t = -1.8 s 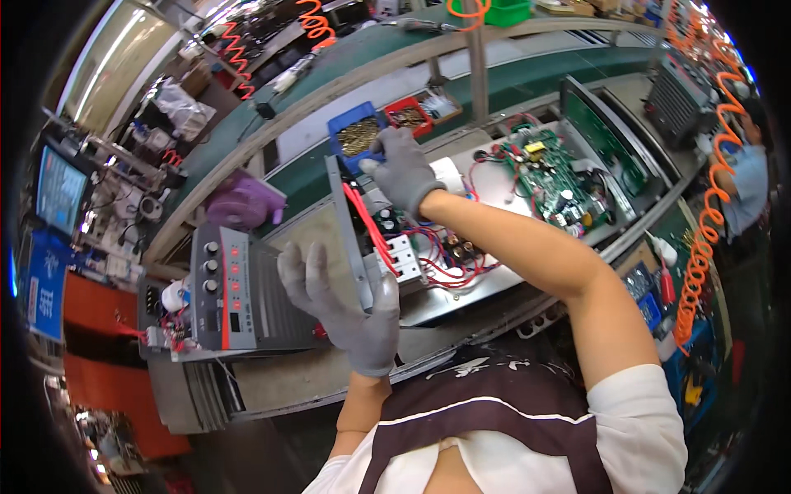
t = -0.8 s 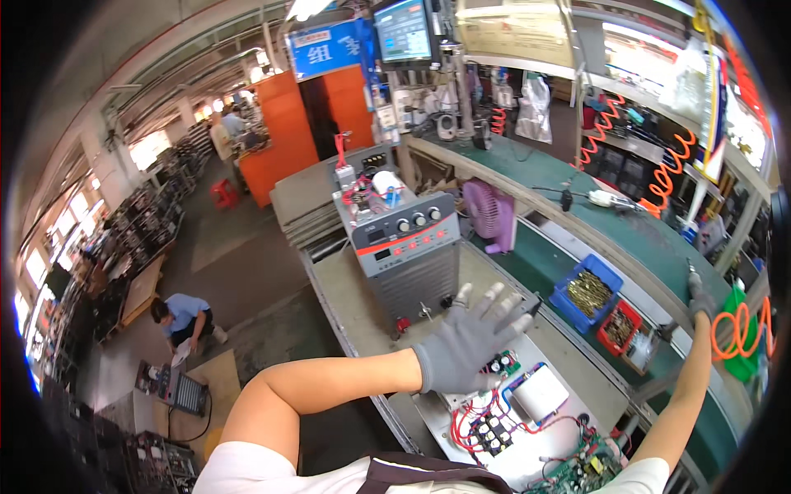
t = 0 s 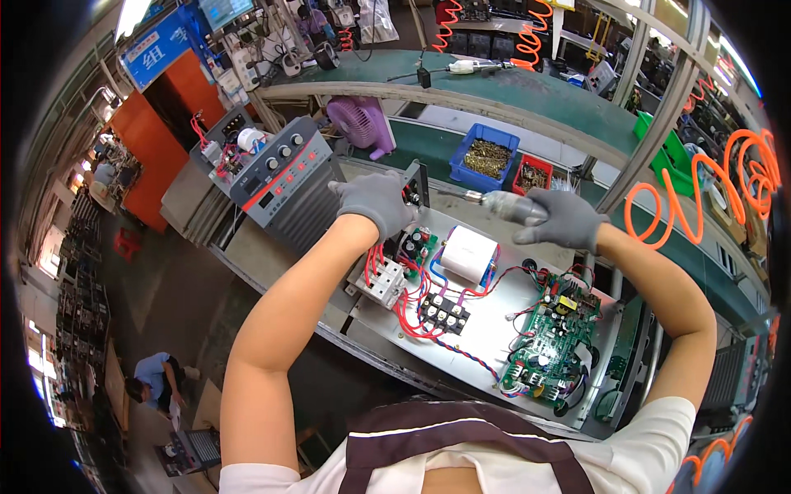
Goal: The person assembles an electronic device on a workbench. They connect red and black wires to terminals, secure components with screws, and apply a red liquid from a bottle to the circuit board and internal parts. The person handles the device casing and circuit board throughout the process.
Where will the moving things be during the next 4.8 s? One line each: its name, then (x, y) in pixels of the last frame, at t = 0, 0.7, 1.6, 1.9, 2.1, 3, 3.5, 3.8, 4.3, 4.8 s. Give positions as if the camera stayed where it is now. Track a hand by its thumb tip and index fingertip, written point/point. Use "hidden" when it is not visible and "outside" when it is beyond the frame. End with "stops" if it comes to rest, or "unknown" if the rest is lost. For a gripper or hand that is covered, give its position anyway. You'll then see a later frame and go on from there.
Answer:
silver pneumatic screwdriver: (514, 207) (490, 215) (486, 223) (486, 223) (481, 225) (482, 239) (478, 239) (475, 239) (562, 143) (587, 104)
left hand: (412, 211)/(386, 188) (412, 210)/(394, 194) (407, 220)/(394, 182) (404, 219)/(397, 182) (402, 214)/(397, 175) (379, 234)/(378, 179) (377, 237)/(380, 188) (379, 237)/(383, 184) (374, 279)/(360, 259) (374, 279)/(366, 255)
right hand: (519, 240)/(530, 209) (489, 250)/(509, 211) (485, 261)/(509, 223) (483, 260)/(505, 222) (477, 259)/(502, 227) (472, 276)/(497, 245) (470, 277)/(493, 239) (465, 272)/(489, 238) (562, 164)/(570, 158) (577, 115)/(584, 103)

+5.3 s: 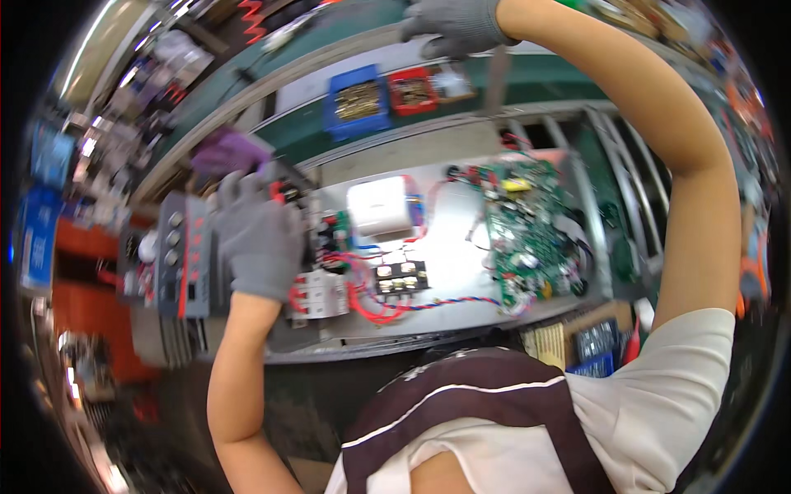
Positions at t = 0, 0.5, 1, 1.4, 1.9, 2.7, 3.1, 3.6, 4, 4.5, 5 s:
red squeeze bottle: hidden hidden (631, 355) (631, 355) (631, 355) (636, 366) (630, 347) (397, 187) (372, 186) (370, 176) (370, 171)
open metal device chassis with circuit boards: (447, 237) (454, 248) (454, 232) (437, 224) (439, 238) (456, 239) (454, 241) (452, 237) stops
left hand: (289, 208)/(275, 204) (283, 204)/(277, 190) (277, 192)/(262, 176) (271, 188)/(254, 185) (264, 181)/(252, 193) (291, 173)/(282, 171) (292, 185)/(291, 177) (310, 289)/(301, 270) (326, 293)/(310, 284) (329, 298)/(312, 288) (322, 300)/(311, 289)
right hand: (438, 54)/(420, 35) (656, 341)/(651, 327) (555, 416)/(554, 412) (616, 353)/(633, 350) (616, 349)/(633, 349) (645, 357)/(650, 340) (636, 381)/(641, 333) (393, 174)/(414, 160) (367, 175)/(393, 162) (364, 168)/(391, 156) (362, 163)/(391, 152)

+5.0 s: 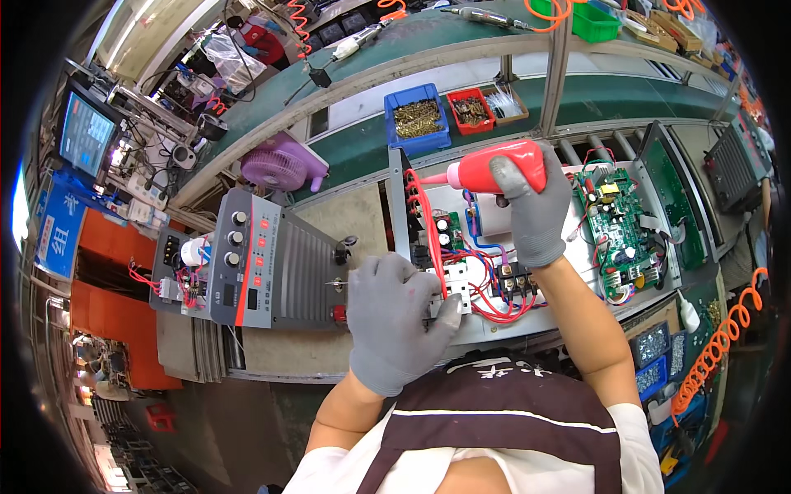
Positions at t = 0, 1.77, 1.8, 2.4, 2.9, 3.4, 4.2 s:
red squeeze bottle: (494, 169) (487, 151) (489, 152) (529, 190) (534, 216) (533, 251) (523, 294)
open metal device chassis with circuit boards: (546, 237) (545, 245) (545, 247) (542, 245) (536, 246) (538, 256) (542, 247)
left hand: (444, 301)/(437, 287) (413, 347)/(429, 318) (413, 346)/(429, 321) (415, 340)/(432, 330) (410, 347)/(422, 333) (395, 361)/(401, 347) (410, 354)/(423, 351)
right hand: (494, 159)/(509, 154) (477, 136)/(489, 136) (476, 137)/(489, 136) (510, 186)/(533, 169) (509, 223)/(543, 190) (515, 264)/(549, 220) (507, 326)/(536, 255)

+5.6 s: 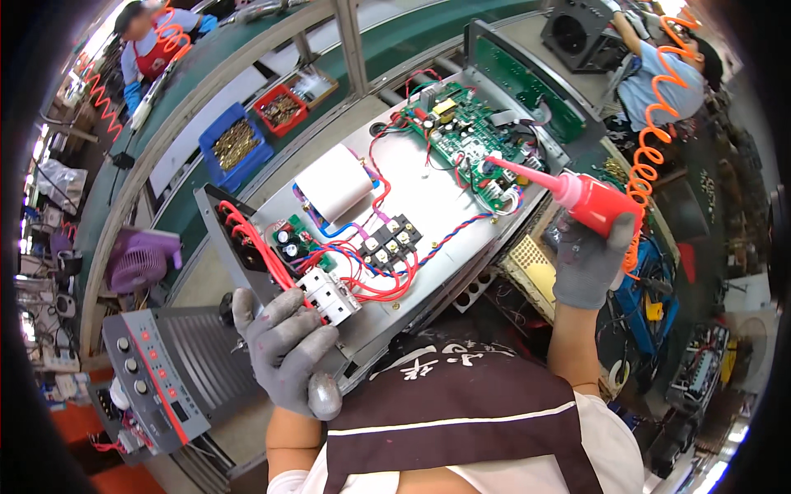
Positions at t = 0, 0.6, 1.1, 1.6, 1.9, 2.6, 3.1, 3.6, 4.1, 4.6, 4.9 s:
red squeeze bottle: (593, 204) (477, 260) (467, 223) (466, 225) (483, 270) (562, 240) (565, 235) (563, 232) (564, 228) (569, 228) (585, 195)
open metal device chassis with circuit boards: (398, 200) (386, 188) (387, 185) (388, 185) (403, 189) (441, 191) (442, 187) (440, 187) (442, 187) (439, 188) (428, 183)
left hand: (330, 373)/(324, 341) (357, 355)/(353, 337) (368, 350)/(358, 334) (367, 345)/(360, 329) (355, 343)/(352, 329) (335, 346)/(328, 321) (329, 350)/(320, 319) (327, 344)/(321, 317) (329, 346)/(319, 315) (333, 338)/(321, 315) (318, 333)/(311, 316)
right hand: (629, 219)/(604, 187) (456, 268)/(495, 254) (463, 234)/(475, 220) (464, 237)/(476, 221) (458, 279)/(505, 266) (581, 247)/(573, 235) (574, 238)/(572, 229) (574, 236)/(572, 226) (578, 233)/(569, 221) (583, 230)/(576, 221) (595, 199)/(591, 193)

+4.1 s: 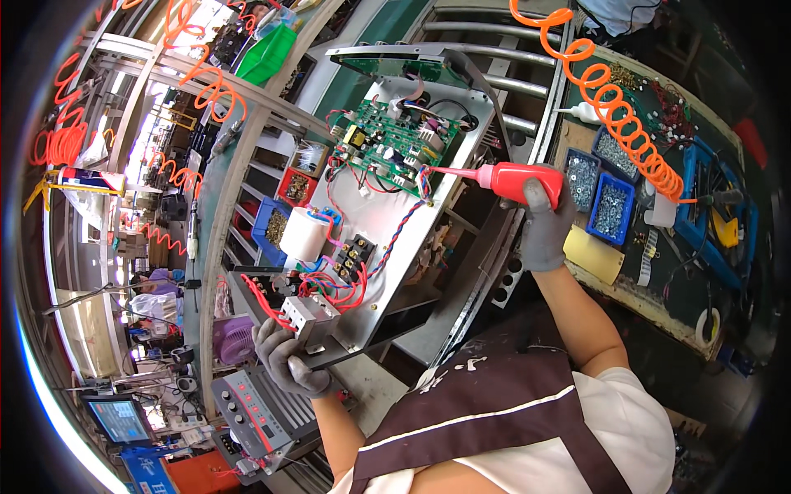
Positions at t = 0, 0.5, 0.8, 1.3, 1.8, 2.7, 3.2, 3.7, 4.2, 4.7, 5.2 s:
red squeeze bottle: (522, 183) (531, 179) (536, 130) (512, 116) (530, 120) (532, 172) (531, 177) (547, 214) (504, 243) (471, 269) (474, 277)
left hand: (297, 361)/(297, 342) (299, 355)/(297, 342) (295, 354)/(294, 343) (292, 361)/(291, 349) (288, 363)/(288, 350) (290, 368)/(281, 346) (284, 370)/(275, 345) (279, 368)/(269, 346) (291, 366)/(278, 344) stops
right hand: (535, 181)/(532, 169) (544, 173)/(543, 164) (543, 127)/(548, 121) (521, 110)/(522, 104) (541, 113)/(534, 110) (523, 176)/(540, 164) (522, 177)/(543, 169) (558, 212)/(557, 206) (508, 242)/(521, 230) (459, 278)/(483, 253) (464, 284)/(486, 260)

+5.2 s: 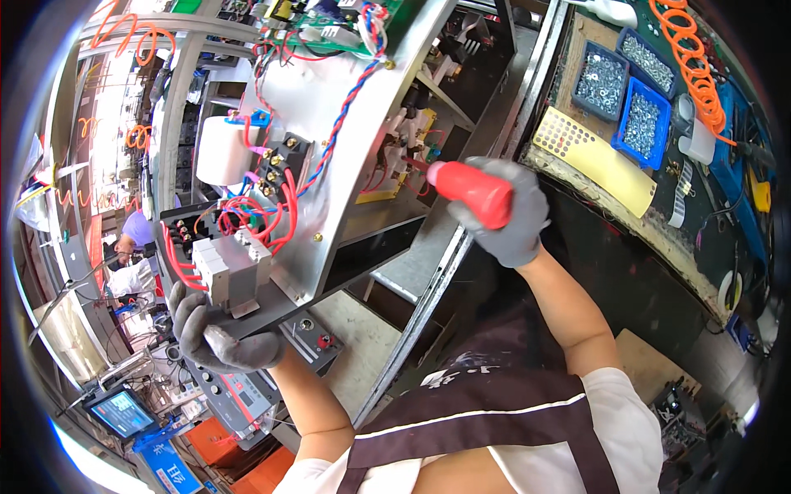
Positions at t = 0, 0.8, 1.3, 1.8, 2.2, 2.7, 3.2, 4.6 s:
red squeeze bottle: (471, 190) (515, 144) (559, 116) (569, 120) (638, 116) (646, 89) (651, 92) (651, 55)
open metal device chassis with circuit boards: (309, 111) (318, 125) (317, 120) (317, 138) (313, 138) (310, 118) (310, 118) (252, 126)
left hand: (215, 347)/(200, 309) (205, 348)/(188, 319) (202, 355)/(190, 331) (215, 361)/(194, 331) (221, 353)/(206, 325) (226, 323)/(202, 307) (227, 324)/(205, 309) (172, 239)/(159, 238)
right hand: (457, 201)/(488, 165) (519, 139)/(523, 134) (570, 119)/(556, 110) (605, 116)/(572, 111) (662, 130)/(638, 114) (650, 118)/(648, 82) (647, 116)/(658, 89) (425, 54)/(422, 36)

